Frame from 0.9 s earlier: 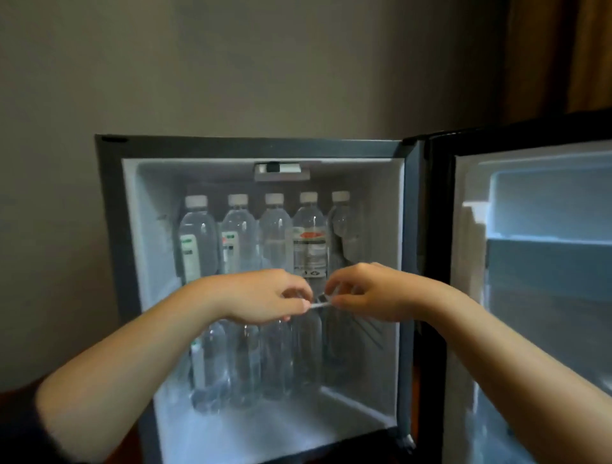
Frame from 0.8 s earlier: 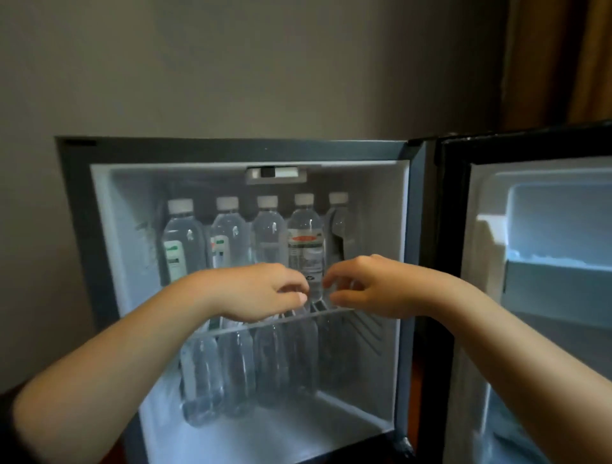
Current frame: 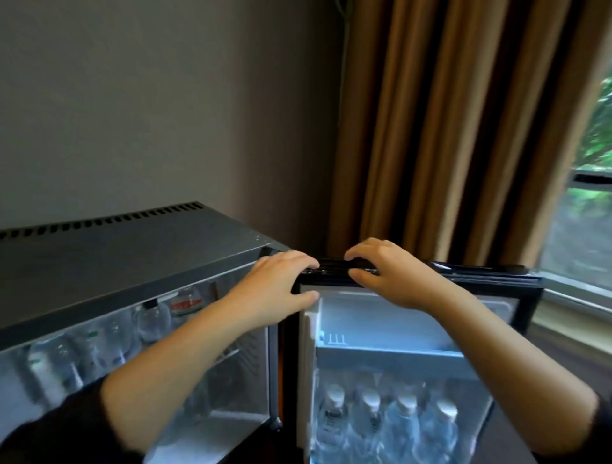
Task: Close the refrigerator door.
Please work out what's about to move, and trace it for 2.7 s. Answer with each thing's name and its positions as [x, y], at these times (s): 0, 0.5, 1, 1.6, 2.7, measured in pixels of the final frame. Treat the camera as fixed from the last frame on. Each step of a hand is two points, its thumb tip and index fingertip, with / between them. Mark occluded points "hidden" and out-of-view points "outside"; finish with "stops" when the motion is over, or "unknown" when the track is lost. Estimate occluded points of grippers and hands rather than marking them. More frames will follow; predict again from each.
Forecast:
mini refrigerator door: [406, 373] [404, 388] [380, 461] outside [163, 364]
left hand: [322, 289]/[324, 258] [379, 304]/[349, 264] [331, 294]/[329, 281] [135, 321]/[154, 297] [91, 247]/[97, 232]
right hand: [346, 269]/[340, 255] [378, 276]/[392, 268] [360, 316]/[360, 312] [196, 334]/[206, 314] [159, 241]/[142, 238]

